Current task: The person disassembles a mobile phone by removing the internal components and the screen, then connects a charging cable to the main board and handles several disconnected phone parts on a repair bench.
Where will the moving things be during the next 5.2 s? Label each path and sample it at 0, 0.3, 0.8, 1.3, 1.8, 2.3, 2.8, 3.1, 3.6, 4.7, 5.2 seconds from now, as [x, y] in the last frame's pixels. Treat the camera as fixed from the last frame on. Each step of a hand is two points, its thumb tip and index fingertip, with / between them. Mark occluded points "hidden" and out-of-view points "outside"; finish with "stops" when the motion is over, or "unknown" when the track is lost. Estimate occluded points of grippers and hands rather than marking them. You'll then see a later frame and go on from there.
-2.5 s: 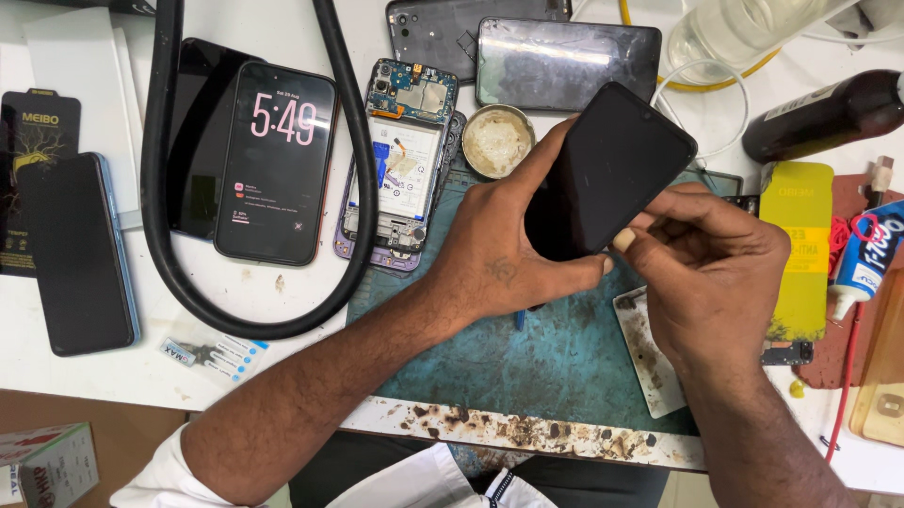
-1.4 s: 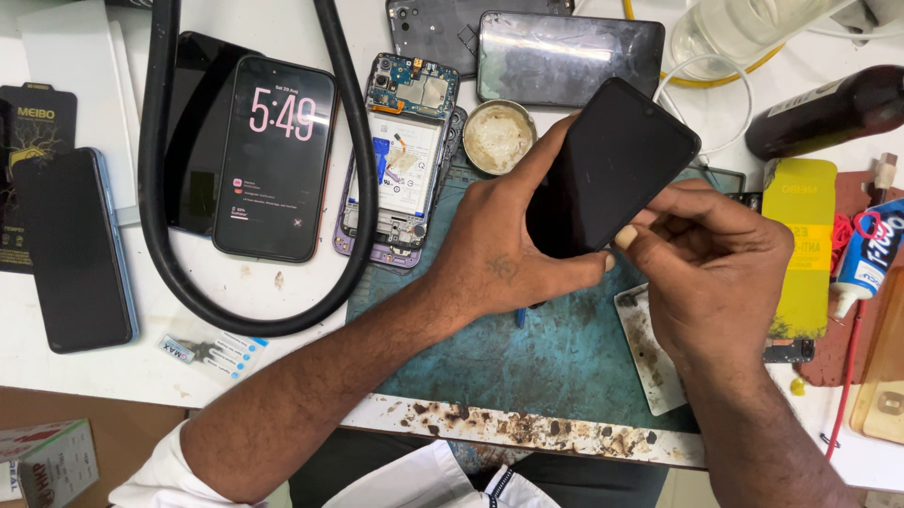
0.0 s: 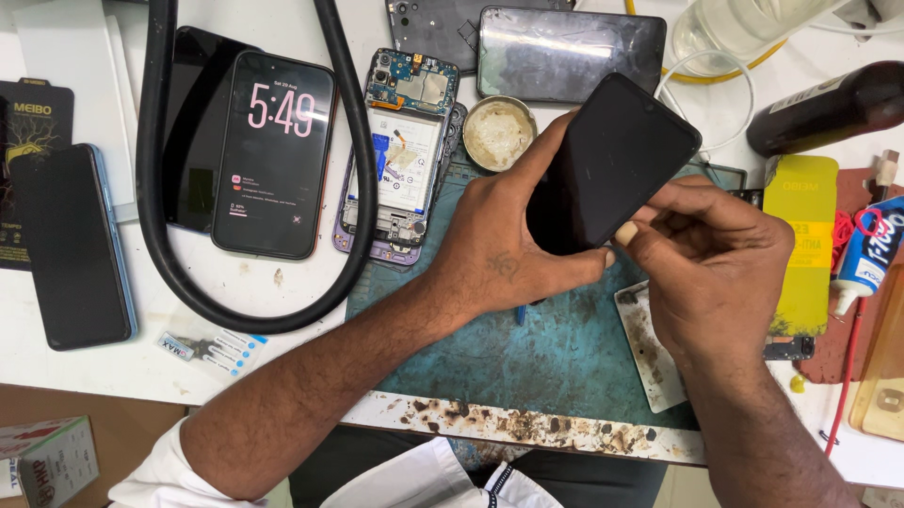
black phone with open back: [610, 167] [610, 167] [611, 166] [545, 188] [544, 208] [550, 215] [549, 222] [553, 219] [562, 225] [540, 207] [538, 213]
phone main circuit board: hidden hidden hidden [625, 124] [642, 147] [641, 157] [642, 167] [646, 162] [648, 162] [647, 157] [642, 157]
left hand: [599, 259]/[584, 110] [600, 259]/[584, 108] [598, 260]/[582, 104] [541, 205]/[598, 218] [536, 212]/[597, 250] [558, 248]/[588, 246] [560, 256]/[590, 252] [554, 247]/[593, 249] [575, 260]/[609, 223] [537, 219]/[592, 255] [549, 237]/[602, 238]
right hand: [627, 229]/[637, 205] [626, 229]/[638, 202] [627, 228]/[639, 198] [623, 231]/[639, 203] [625, 221]/[641, 196] [621, 215]/[634, 189] [621, 227]/[634, 205] [630, 225]/[650, 203] [623, 225]/[634, 193] [657, 201]/[696, 139] [647, 197]/[690, 146]

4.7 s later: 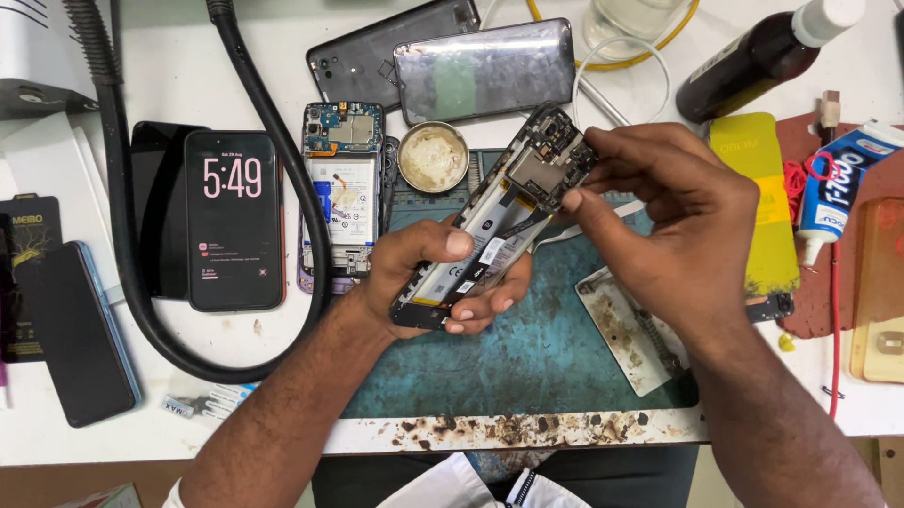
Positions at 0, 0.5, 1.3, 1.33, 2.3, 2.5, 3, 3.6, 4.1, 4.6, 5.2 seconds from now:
black phone with open back: [494, 219] [495, 224] [488, 226] [488, 225] [520, 230] [808, 270] [851, 247] [882, 253] [882, 253] hidden hidden
phone main circuit board: [551, 159] [548, 160] [560, 204] [560, 203] [571, 192] [573, 190] [575, 187] [595, 214] [557, 241] [506, 293] [514, 301]
metal circuit board holder: [636, 327] [636, 327] [636, 327] [636, 327] [636, 327] [636, 327] [636, 327] [636, 327] [579, 327] [516, 322] [522, 316]
left hand: [456, 235]/[528, 257] [469, 250]/[536, 240] [457, 265]/[530, 245] [455, 263]/[530, 241] [599, 231]/[606, 186] outside/[901, 202] outside [577, 353]/[573, 312] [516, 320]/[517, 300] [460, 336]/[445, 292] [451, 322]/[438, 269]
right hand: [575, 197]/[593, 134] [566, 195]/[593, 141] [577, 227]/[616, 211] [577, 228]/[616, 210] [561, 200]/[567, 156] [553, 201]/[564, 162] [554, 200]/[569, 163] [590, 183]/[588, 151] [592, 221]/[562, 202] [537, 275]/[523, 258] [539, 277]/[535, 264]

